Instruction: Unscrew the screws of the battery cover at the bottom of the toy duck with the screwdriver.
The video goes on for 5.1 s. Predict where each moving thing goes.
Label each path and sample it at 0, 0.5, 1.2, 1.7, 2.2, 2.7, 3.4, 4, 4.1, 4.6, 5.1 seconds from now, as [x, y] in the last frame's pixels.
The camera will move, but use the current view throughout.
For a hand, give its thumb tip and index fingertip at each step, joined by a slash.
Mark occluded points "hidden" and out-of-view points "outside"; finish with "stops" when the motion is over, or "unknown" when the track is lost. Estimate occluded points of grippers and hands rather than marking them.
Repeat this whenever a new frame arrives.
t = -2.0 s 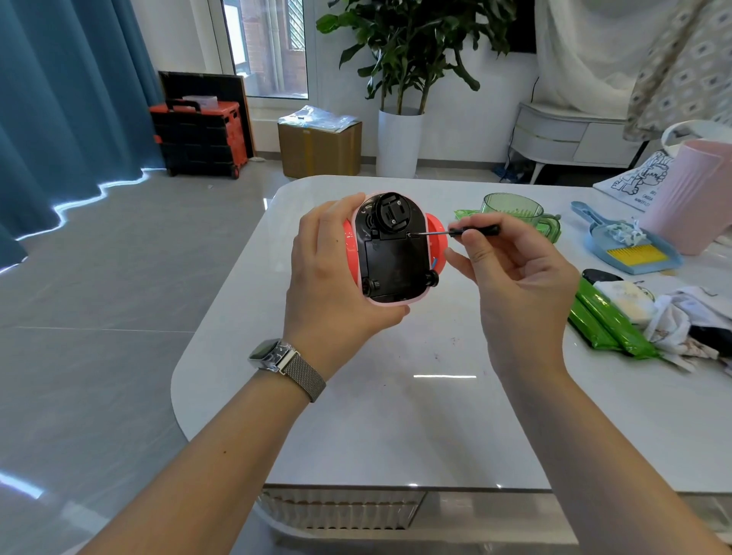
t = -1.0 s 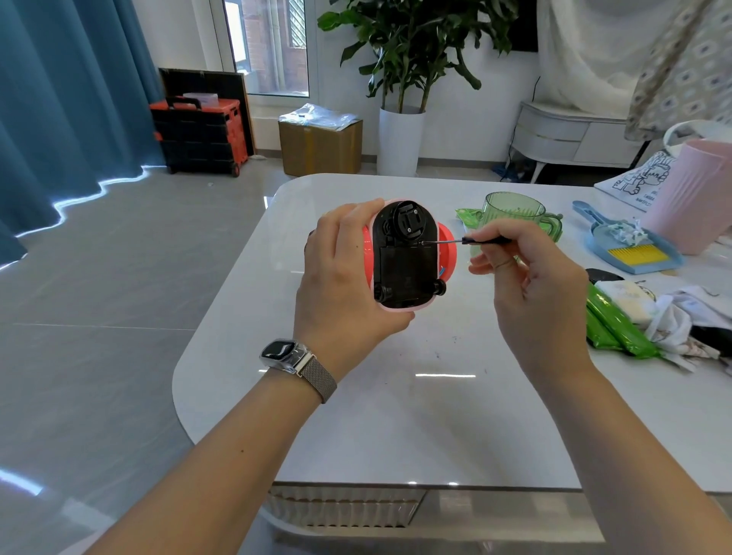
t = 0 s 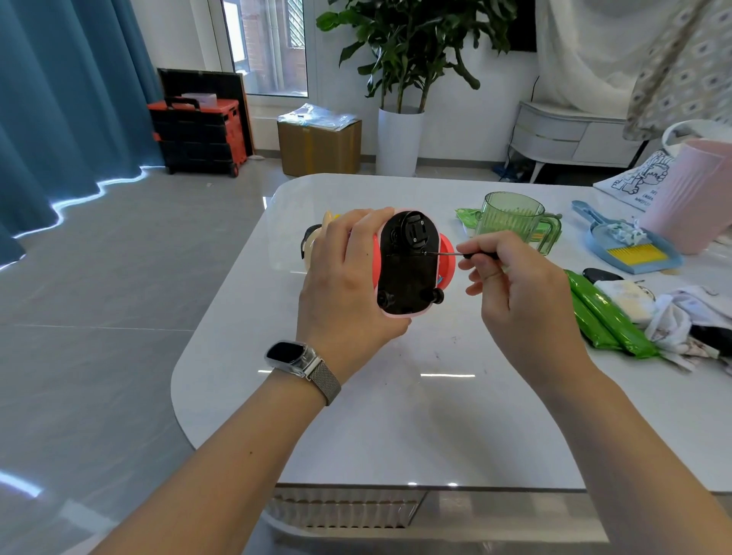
toy duck with red wheels: [406, 262] [403, 261] [406, 266] [408, 269] [411, 278] [411, 280] [416, 283] [416, 284] [414, 282] [411, 276] [389, 238]
small black screwdriver: [464, 254] [453, 253] [454, 269] [489, 283] [482, 285] [486, 285] [548, 305] [540, 313] [539, 315] [520, 319] [534, 320]
tiny screw: [423, 253] [422, 251] [416, 265] [429, 264] [433, 271] [435, 270] [470, 297] [495, 316] stops
left hand: [420, 307]/[384, 213] [417, 306]/[381, 210] [417, 310]/[387, 214] [422, 312]/[394, 217] [422, 317]/[407, 226] [422, 317]/[409, 230] [416, 322]/[410, 234] [419, 321]/[410, 232] [417, 320]/[408, 230] [417, 317]/[400, 222] [422, 304]/[355, 183]
right hand: [481, 257]/[457, 249] [477, 261]/[454, 256] [471, 269]/[445, 255] [434, 265]/[435, 263] [437, 272]/[434, 279] [438, 274]/[438, 276] [517, 314]/[523, 326] [544, 308]/[541, 316] [539, 320]/[534, 323] [534, 313]/[538, 312] [427, 241]/[434, 199]

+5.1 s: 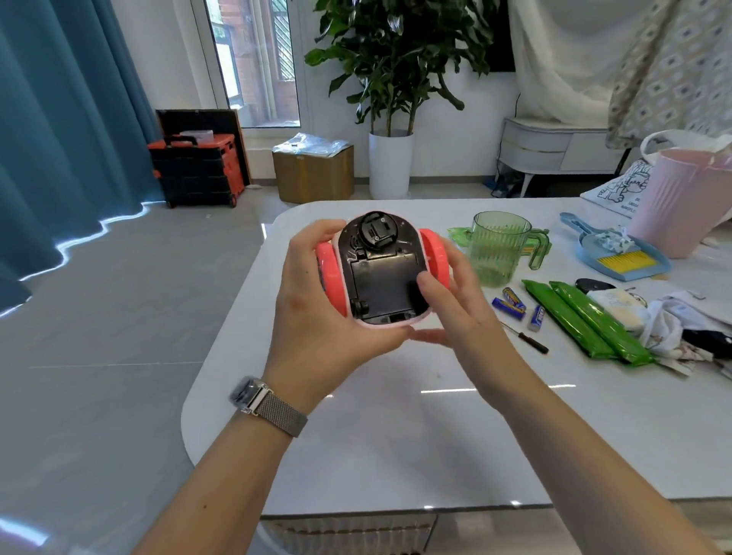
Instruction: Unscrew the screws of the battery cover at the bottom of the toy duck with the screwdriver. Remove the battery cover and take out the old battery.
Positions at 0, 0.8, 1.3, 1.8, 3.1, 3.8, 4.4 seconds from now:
toy duck with red wheels: [382, 269] [370, 265] [367, 274] [377, 283] [363, 274] [359, 263] [363, 279]
black battery cover: [387, 286] [387, 286] [387, 286] [380, 300] [432, 286] [438, 278] [438, 278]
left hand: [417, 329]/[347, 222] [401, 316]/[344, 246] [390, 333]/[345, 260] [397, 340]/[359, 265] [377, 327]/[332, 231] [386, 323]/[330, 219] [342, 253]/[362, 256]
right hand: [417, 270]/[422, 229] [413, 272]/[413, 243] [398, 286]/[410, 252] [381, 302]/[391, 252] [445, 296]/[440, 296] [412, 244]/[400, 240] [385, 256]/[387, 215]

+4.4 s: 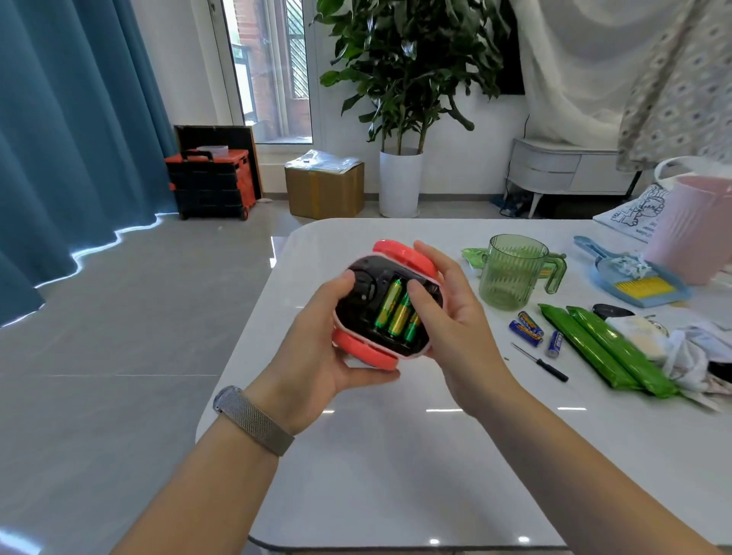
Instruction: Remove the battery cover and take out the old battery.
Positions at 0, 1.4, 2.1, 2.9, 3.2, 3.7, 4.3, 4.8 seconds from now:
toy duck with red wheels: [384, 304] [396, 328] [390, 316] [387, 320] [387, 325] [386, 325] [381, 319] [381, 316]
green and gold battery: [388, 303] [388, 303] [413, 319] [413, 335] [413, 335] [415, 339] [433, 293] [486, 305]
left hand: [366, 279]/[383, 280] [392, 292]/[399, 295] [379, 279]/[385, 287] [380, 286]/[379, 283] [386, 289]/[377, 285] [381, 289]/[373, 284] [371, 281]/[372, 287] [363, 281]/[369, 287]
right hand: [407, 281]/[410, 241] [412, 314]/[421, 283] [400, 305]/[412, 293] [398, 297]/[405, 315] [409, 314]/[420, 325] [411, 310]/[404, 312] [418, 290]/[415, 287] [481, 304]/[488, 298]

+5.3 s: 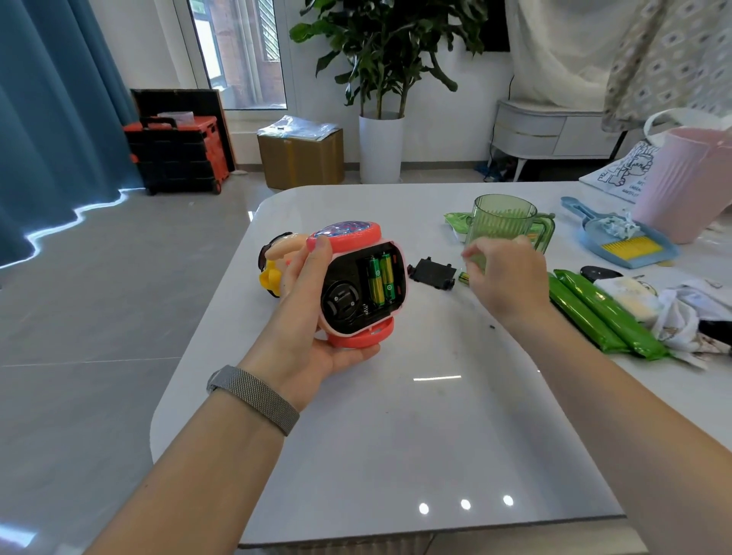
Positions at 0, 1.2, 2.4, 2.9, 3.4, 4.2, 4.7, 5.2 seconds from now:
toy duck with red wheels: [353, 285] [355, 259] [338, 254] [349, 265] [351, 259] [347, 253] [344, 255] [345, 276]
green and gold battery: [376, 281] [374, 269] [348, 266] [365, 285] [470, 166] [472, 286] stops
left hand: [329, 243]/[339, 254] [305, 241]/[356, 258] [294, 221]/[358, 242] [311, 233]/[364, 252] [304, 229]/[361, 247] [303, 228]/[357, 247] [303, 230]/[361, 248] [304, 256]/[355, 274]
right hand: [475, 254]/[466, 248] [368, 268]/[387, 199] [351, 280]/[339, 261] [370, 291]/[355, 281] [479, 143]/[441, 170] [474, 285]/[478, 277] [389, 232]/[377, 229] [385, 254]/[377, 213]

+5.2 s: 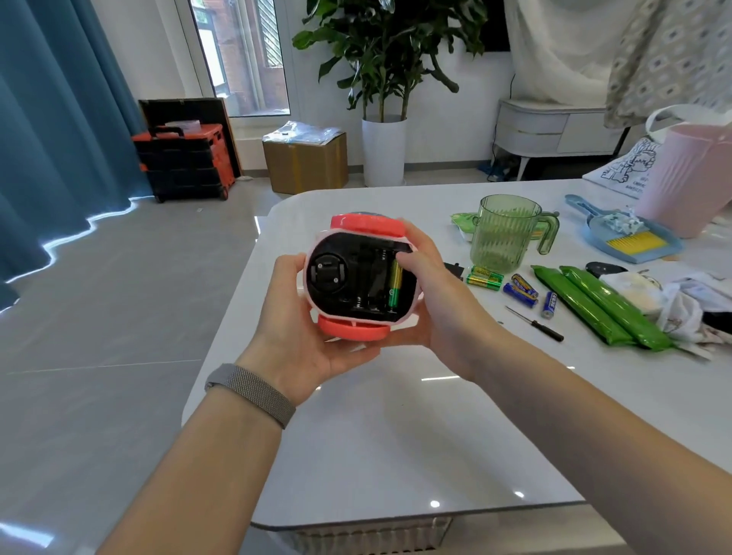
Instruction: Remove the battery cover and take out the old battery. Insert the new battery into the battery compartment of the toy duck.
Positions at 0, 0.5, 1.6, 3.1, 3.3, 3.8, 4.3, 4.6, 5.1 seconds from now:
toy duck with red wheels: [360, 276] [375, 291] [353, 281] [358, 279] [358, 279] [363, 282] [364, 278] [361, 277] [359, 261]
green and gold battery: [396, 283] [405, 297] [385, 275] [484, 284] [489, 286] [485, 295] [485, 295] [485, 295] hidden
blue battery: [519, 295] [519, 295] [519, 295] hidden hidden [517, 293] [514, 230] [471, 246] [433, 231]
left hand: [322, 258]/[369, 275] [351, 250]/[383, 269] [319, 242]/[365, 264] [324, 243]/[365, 259] [324, 242]/[363, 258] [332, 244]/[369, 261] [330, 241]/[369, 260] [331, 247]/[380, 262] [311, 230]/[388, 270]
right hand: [398, 255]/[389, 216] [408, 274]/[388, 229] [375, 292]/[383, 250] [479, 295]/[474, 268] [485, 292]/[480, 289] [510, 295]/[528, 295] [524, 224]/[506, 238] [489, 212]/[473, 229] [454, 194]/[435, 221]

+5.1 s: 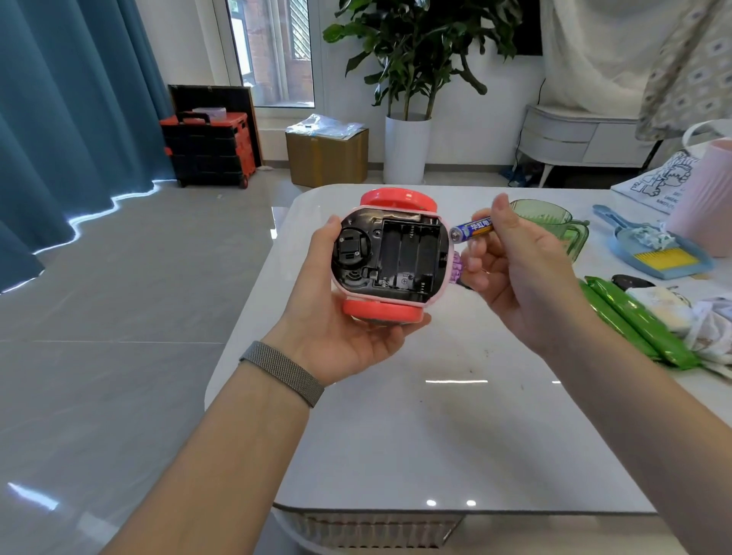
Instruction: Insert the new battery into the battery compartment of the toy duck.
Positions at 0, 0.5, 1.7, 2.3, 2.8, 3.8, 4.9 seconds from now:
toy duck with red wheels: [390, 255] [389, 252] [396, 256] [408, 260] [410, 261] [417, 262] [420, 253]
blue battery: [474, 229] [468, 223] [406, 239] [447, 233] [432, 233] [418, 257] [416, 251]
left hand: [347, 220]/[417, 266] [344, 219]/[416, 262] [360, 220]/[422, 249] [369, 222]/[428, 253] [373, 223]/[428, 257] [377, 230]/[429, 254] [373, 245]/[404, 249]
right hand: [495, 194]/[472, 220] [474, 223]/[468, 214] [413, 260]/[399, 243] [419, 238]/[431, 214] [405, 245]/[429, 217] [421, 229]/[453, 195] [444, 241]/[472, 228]

